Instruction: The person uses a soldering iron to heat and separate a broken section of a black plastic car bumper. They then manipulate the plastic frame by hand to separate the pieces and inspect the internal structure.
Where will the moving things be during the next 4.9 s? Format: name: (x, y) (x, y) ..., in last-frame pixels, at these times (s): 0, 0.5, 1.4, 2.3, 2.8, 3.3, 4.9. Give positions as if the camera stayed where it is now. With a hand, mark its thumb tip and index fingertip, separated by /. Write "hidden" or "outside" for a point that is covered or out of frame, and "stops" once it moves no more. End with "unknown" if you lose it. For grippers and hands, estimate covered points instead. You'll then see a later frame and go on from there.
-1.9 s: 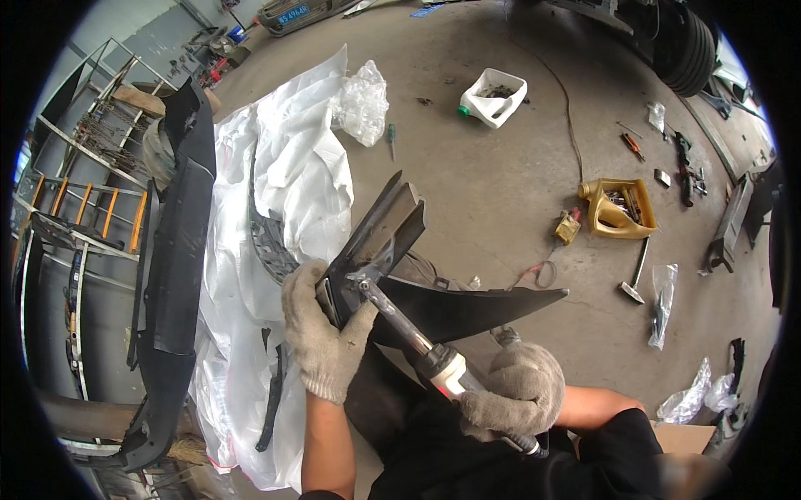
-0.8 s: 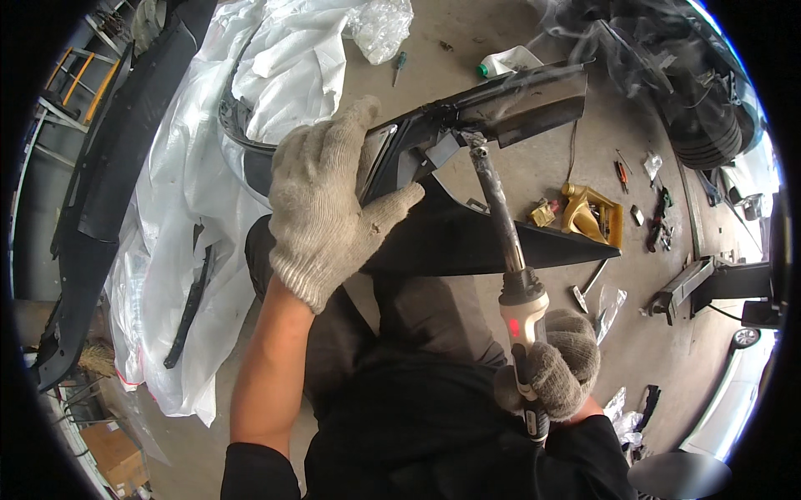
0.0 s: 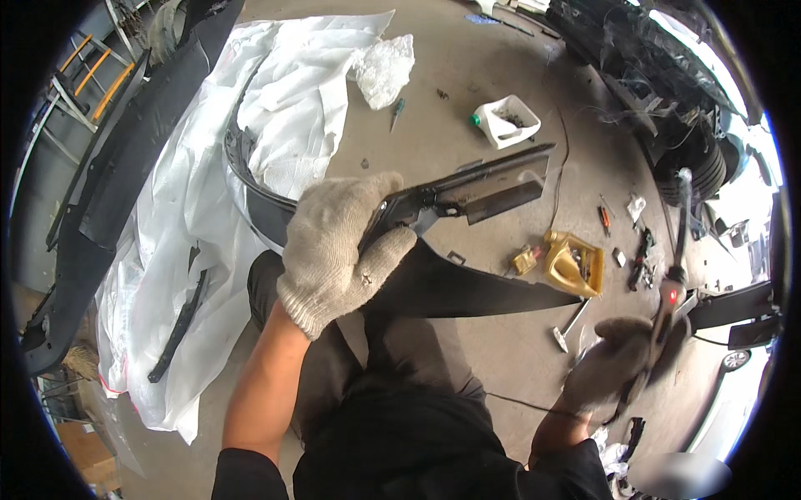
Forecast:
black plastic bumper grille frame: (398, 212) (400, 216) (312, 206) (316, 200) (319, 218) (303, 216) (290, 230)
corded soldering iron: (672, 291) (579, 296) (539, 396) (501, 440) (501, 431) hidden hidden
left hand: (413, 236)/(395, 184) (416, 229)/(393, 187) (290, 220)/(274, 176) (270, 207)/(268, 164) (313, 254)/(265, 186) (398, 261)/(390, 228) (429, 232)/(432, 218)
right hand: (640, 337)/(653, 308) (566, 312)/(564, 297) (528, 398)/(523, 401) (487, 428)/(479, 432) (485, 415)/(486, 420) (558, 261)/(539, 241) (554, 242)/(550, 233)

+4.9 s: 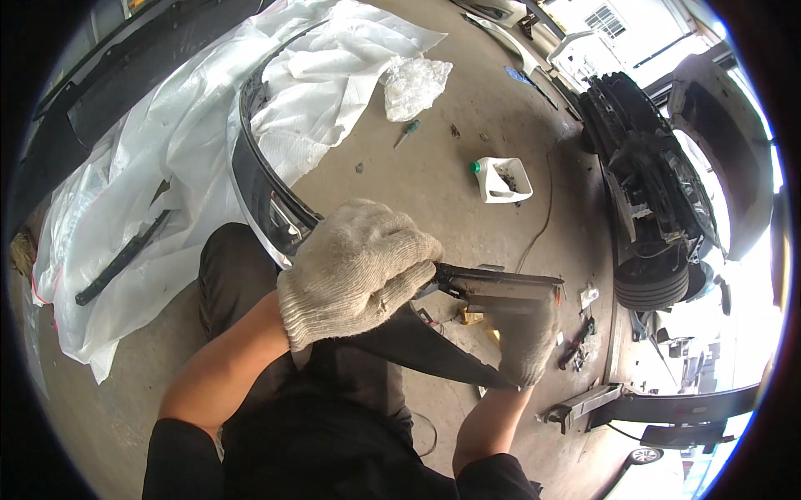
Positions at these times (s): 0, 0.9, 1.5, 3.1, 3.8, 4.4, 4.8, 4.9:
black plastic bumper grille frame: (278, 219) (248, 214) (203, 215) (128, 242) (134, 227) (136, 235) (145, 217) (154, 213)
left hand: (421, 266)/(428, 253) (450, 299)/(457, 245) (241, 285)/(168, 198) (94, 353)/(71, 316) (105, 345)/(78, 317) (128, 329)/(96, 304) (159, 322)/(134, 287) (182, 326)/(156, 285)
right hand: (516, 297)/(514, 288) (440, 334)/(445, 310) (313, 346)/(306, 297) (158, 276)/(141, 264) (166, 228)/(155, 207) (166, 212)/(147, 190) (187, 186)/(170, 165) (193, 179)/(179, 153)

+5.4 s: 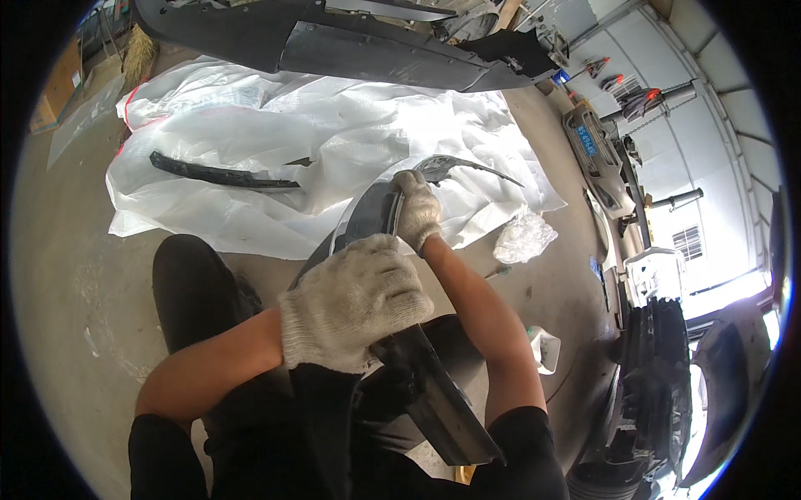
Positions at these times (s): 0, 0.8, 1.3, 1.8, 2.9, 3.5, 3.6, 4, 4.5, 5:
black plastic bumper grille frame: (376, 212) (385, 205) (378, 185) (376, 172) (377, 166) (383, 166) (385, 168) (389, 163) stops
left hand: (404, 344)/(419, 314) (371, 293)/(394, 275) (314, 228)/(322, 182) (281, 174)/(286, 135) (268, 166)/(275, 139) (271, 174)/(280, 130) (273, 174)/(282, 129) (277, 176)/(288, 129) (275, 174)/(282, 129) (283, 166)/(290, 136)
right hand: (393, 196)/(395, 185) (397, 200)/(402, 184) (389, 194)/(404, 164) (365, 235)/(366, 225) stops

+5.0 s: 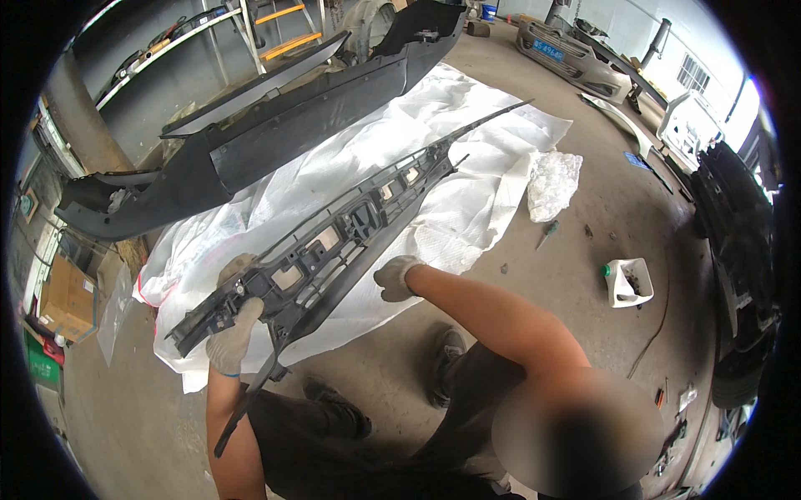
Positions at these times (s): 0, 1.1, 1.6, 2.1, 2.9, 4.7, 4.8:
black plastic bumper grille frame: (345, 231) (336, 242) (349, 232) (348, 230) (340, 237) (354, 251) (356, 255)
left hand: (253, 298)/(246, 268) (253, 309)/(246, 291) (252, 305)/(239, 265) (252, 304)/(240, 269) (252, 307)/(247, 281) (402, 338)/(372, 305) (408, 348)/(381, 310)
right hand: (386, 295)/(386, 284) (387, 298)/(389, 284) (384, 297)/(385, 287) (385, 296)/(386, 287) (384, 298)/(388, 287) (383, 220)/(383, 242) (381, 221)/(379, 243)

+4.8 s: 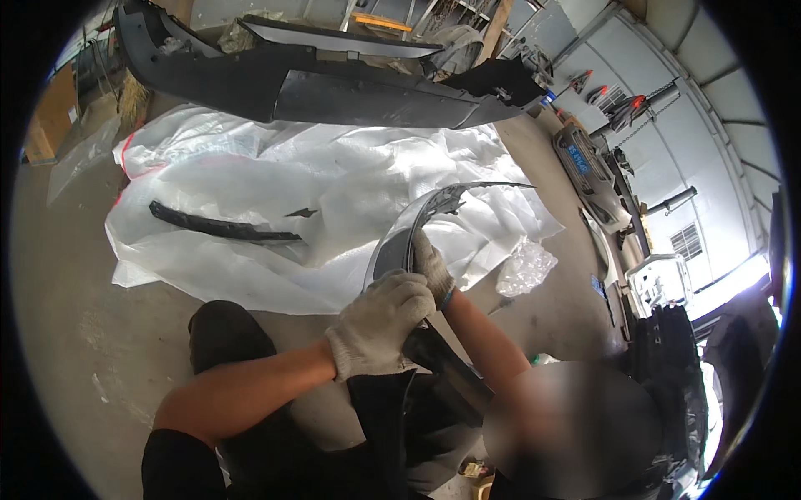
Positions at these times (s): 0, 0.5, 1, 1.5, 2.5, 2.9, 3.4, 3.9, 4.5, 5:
black plastic bumper grille frame: (397, 250) (398, 258) (399, 260) (386, 257) (418, 245) (421, 240) (420, 240) (374, 262) (398, 271) (389, 279)
left hand: (430, 347)/(431, 309) (425, 358)/(433, 322) (429, 367)/(446, 318) (418, 362)/(433, 308) (354, 351)/(346, 287) (356, 347)/(352, 286) (365, 349)/(362, 291) (380, 360)/(381, 309) (392, 378)/(383, 287) (406, 373)/(383, 328)
right hand: (417, 231)/(399, 246) (414, 237)/(398, 247) (412, 240)/(403, 248) (404, 237)/(397, 246) (353, 226)/(351, 246) (360, 229)/(358, 247) (362, 227)/(366, 242) (359, 249)/(358, 240) (404, 272)/(394, 262) (406, 277)/(409, 256)

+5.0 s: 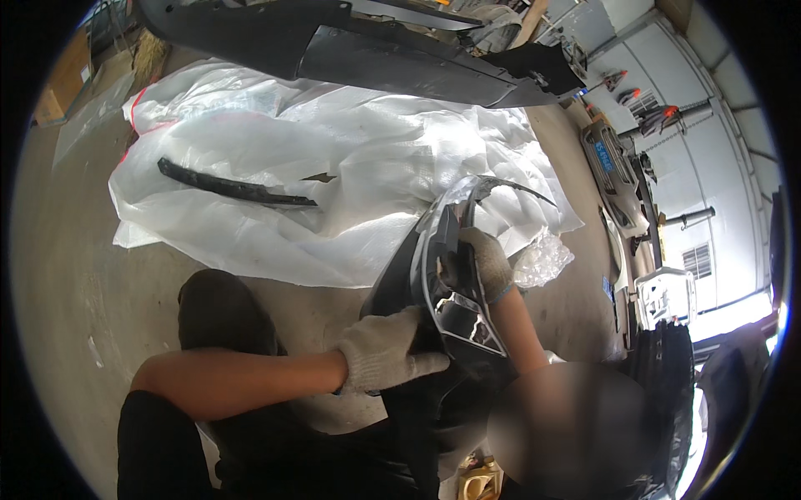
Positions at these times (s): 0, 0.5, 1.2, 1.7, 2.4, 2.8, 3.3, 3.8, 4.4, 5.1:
black plastic bumper grille frame: (432, 260) (443, 256) (443, 261) (436, 257) (434, 249) (408, 245) (443, 252) stops
left hand: (443, 361)/(421, 311) (443, 357)/(424, 314) (434, 349)/(425, 291) (422, 342)/(414, 284) (403, 318)/(402, 267) (403, 325)/(390, 270) (419, 342)/(411, 274) (417, 341)/(410, 267) (417, 337)/(412, 263) (419, 345)/(416, 268)
right hand: (445, 260)/(451, 238) (482, 219)/(454, 216) (468, 216)/(449, 236) (441, 222)/(436, 231) (456, 209)/(443, 221) (408, 234)/(419, 215) (460, 225)/(454, 226) stops

